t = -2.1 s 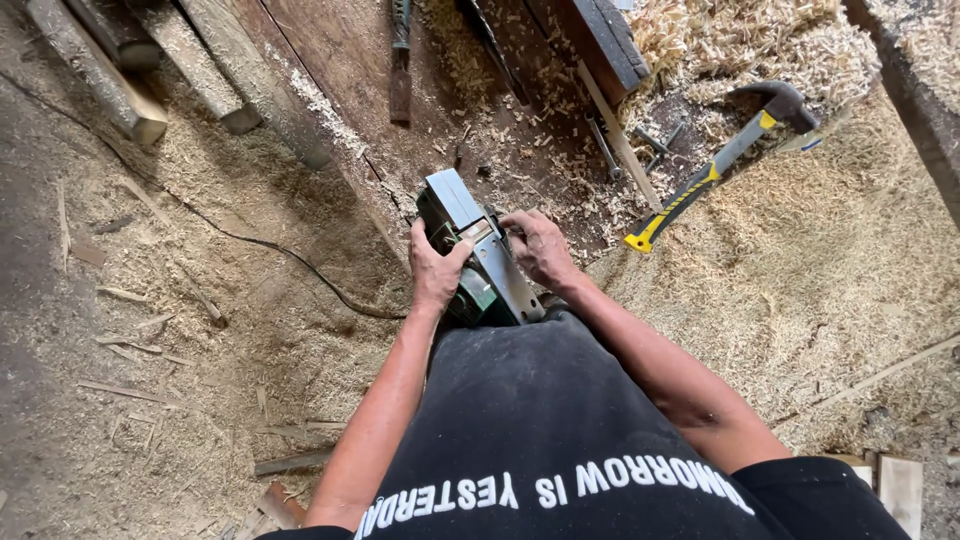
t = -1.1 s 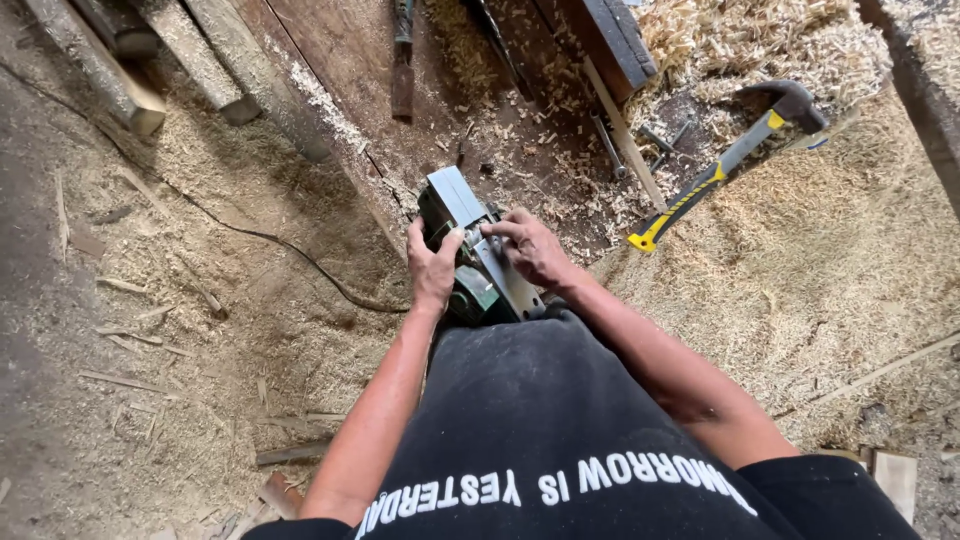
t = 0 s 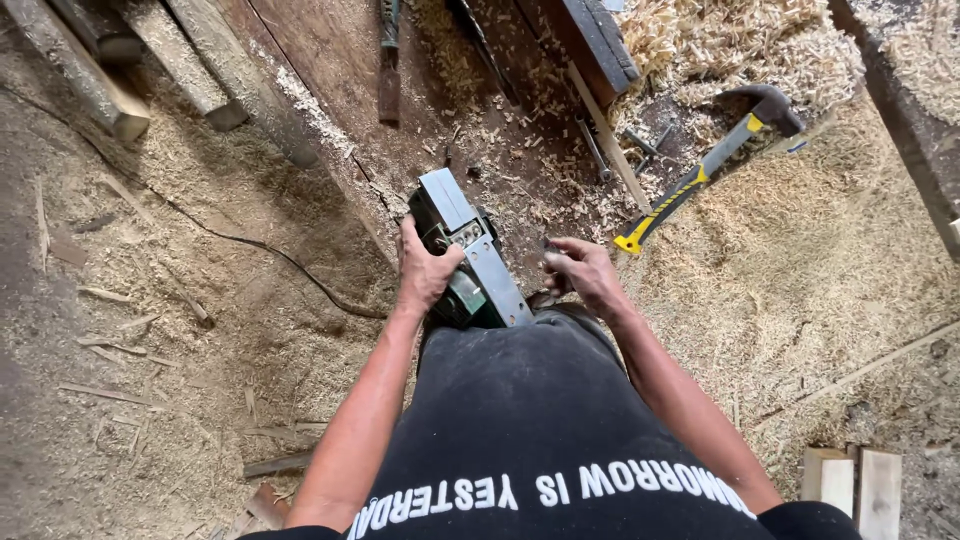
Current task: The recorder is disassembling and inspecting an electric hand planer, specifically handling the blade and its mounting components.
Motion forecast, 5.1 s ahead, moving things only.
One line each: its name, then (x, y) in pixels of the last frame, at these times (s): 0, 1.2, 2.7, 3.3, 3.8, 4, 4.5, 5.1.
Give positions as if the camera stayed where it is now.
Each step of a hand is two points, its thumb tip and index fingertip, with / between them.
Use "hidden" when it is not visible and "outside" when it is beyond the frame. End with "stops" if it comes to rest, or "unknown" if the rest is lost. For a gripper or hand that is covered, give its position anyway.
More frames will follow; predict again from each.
small metal blade clamp plate: (552, 255) (474, 237) (537, 227) (521, 235) (523, 231) (524, 228) (508, 233) (466, 235)
left hand: (456, 247)/(425, 218) (450, 242)/(434, 229) (452, 247)/(452, 240) stops
right hand: (551, 256)/(547, 241) (488, 243)/(471, 230) (534, 225)/(534, 198) (527, 233)/(516, 209) (529, 231)/(536, 220) (535, 231)/(538, 221) (506, 233)/(497, 224) (473, 222)/(469, 230)

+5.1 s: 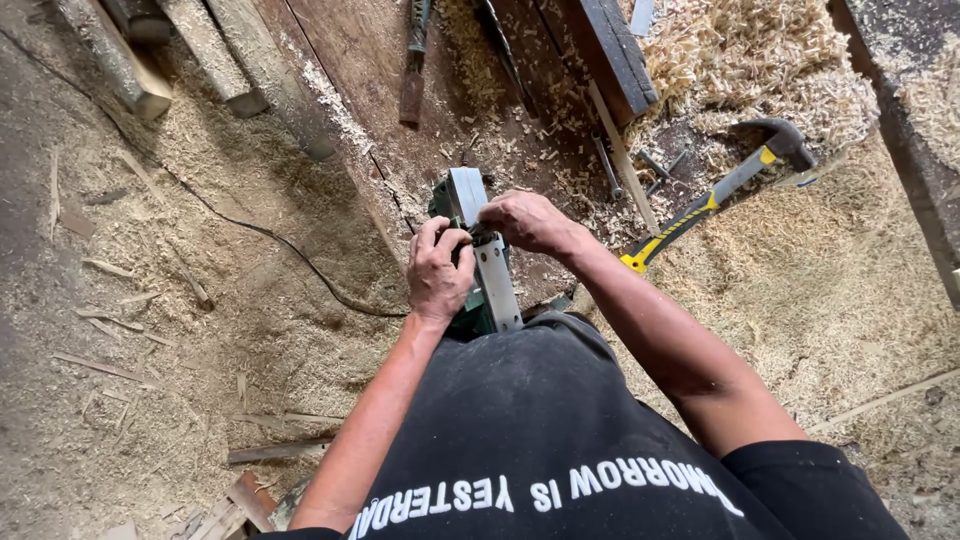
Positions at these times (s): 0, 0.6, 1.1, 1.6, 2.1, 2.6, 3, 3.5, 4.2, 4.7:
left hand: (466, 248)/(465, 239) (473, 237)/(467, 238) (470, 238)/(465, 235) (472, 240)/(466, 238) (471, 240)/(468, 238) (466, 241)/(468, 239) (466, 243)/(460, 240) (463, 240)/(458, 239) (464, 236)/(458, 236) (466, 236)/(440, 226)
right hand: (489, 220)/(484, 228) (492, 228)/(489, 226) (498, 224)/(496, 226) (500, 227)/(499, 232) (506, 227)/(498, 229) (507, 232)/(500, 229) (496, 217)/(489, 218) (493, 226)/(484, 218) (493, 231)/(489, 225) (493, 223)/(492, 222)

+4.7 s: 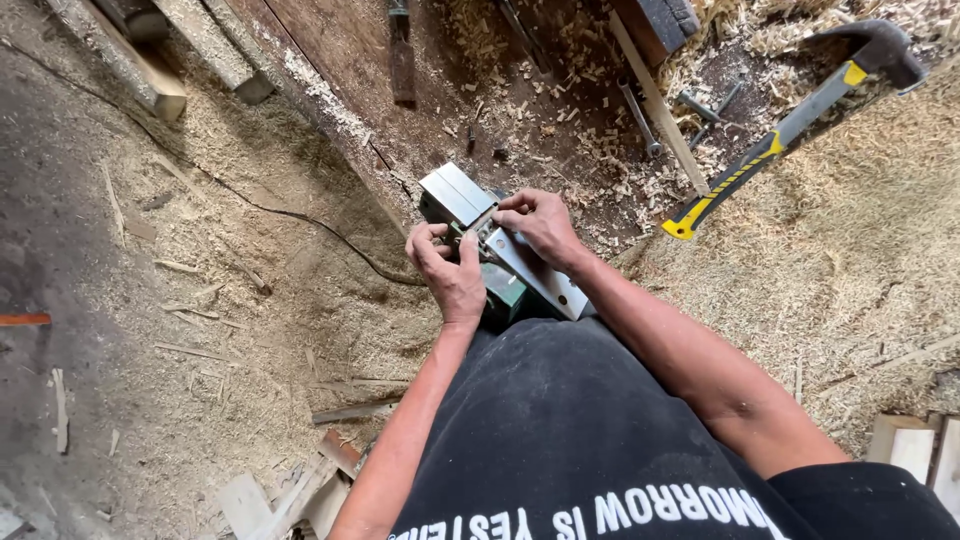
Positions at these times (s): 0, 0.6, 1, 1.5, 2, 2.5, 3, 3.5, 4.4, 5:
small metal blade clamp plate: (483, 222) (483, 223) (492, 220) (494, 213) (502, 216) (499, 214) (494, 216) (495, 219) hidden hidden
small dark bolt: (471, 145) (471, 145) (471, 145) (471, 145) (471, 145) (488, 179) (505, 211) (492, 216) hidden hidden
left hand: (469, 234)/(441, 227) (486, 235)/(424, 219) (487, 232)/(433, 216) (488, 226)/(421, 215) (492, 221)/(431, 215) (487, 219)/(441, 213) (482, 220)/(445, 211) stops
right hand: (498, 213)/(499, 211) (499, 214)/(503, 212) (507, 212)/(504, 210) (538, 173)/(535, 173) (504, 135)/(501, 132) (468, 134)/(469, 127) (514, 207)/(505, 200) (499, 217)/(495, 215) (477, 205)/(501, 217) (500, 189)/(525, 220)

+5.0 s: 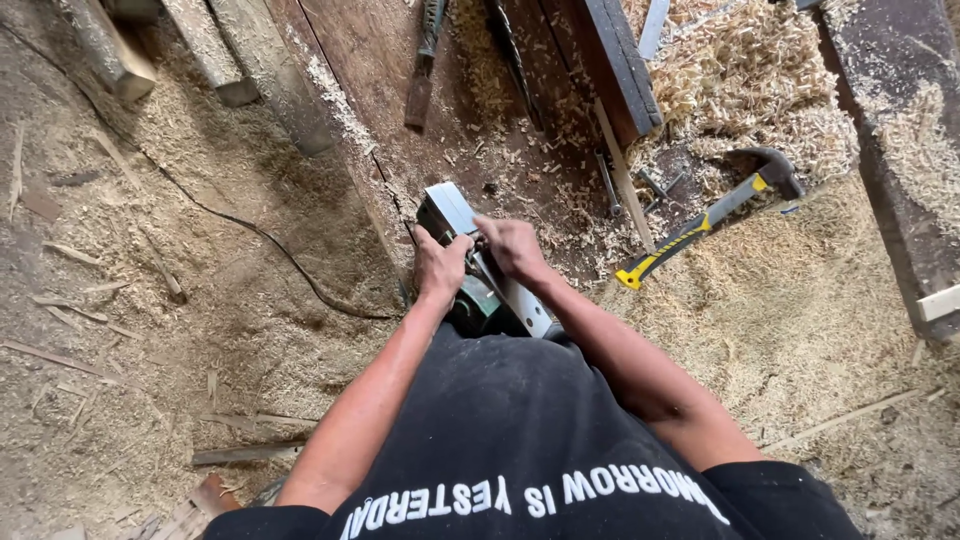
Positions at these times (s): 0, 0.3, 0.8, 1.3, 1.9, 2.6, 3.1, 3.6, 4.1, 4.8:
right hand: (481, 220)/(497, 252) (477, 233)/(487, 236) (472, 232)/(489, 241) (477, 233)/(486, 233) stops

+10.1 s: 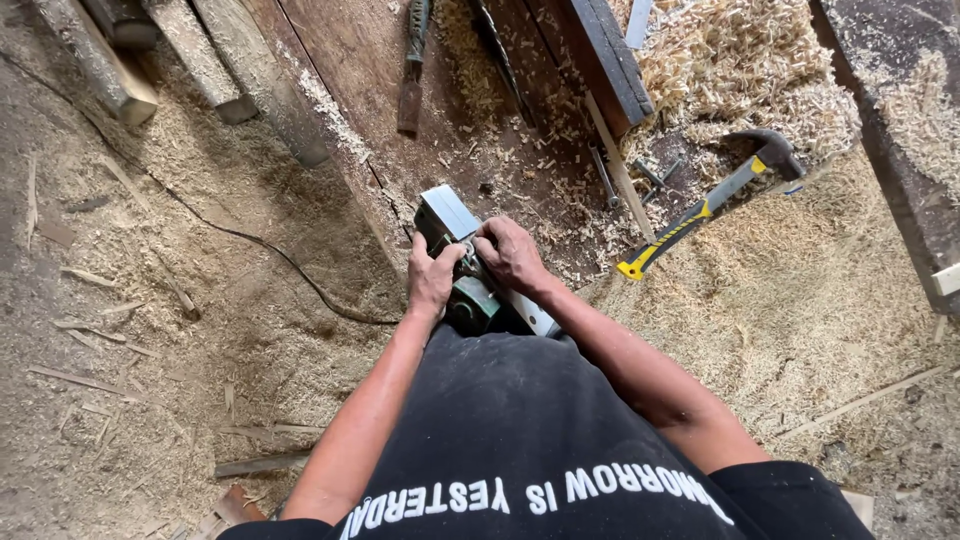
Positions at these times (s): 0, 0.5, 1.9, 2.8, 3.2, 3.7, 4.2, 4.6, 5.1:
right hand: (477, 238)/(484, 238) (493, 220)/(498, 237) (480, 234)/(494, 240) (479, 238)/(483, 234) (468, 246)/(475, 244) (472, 250)/(474, 246) (468, 244)/(476, 247) stops

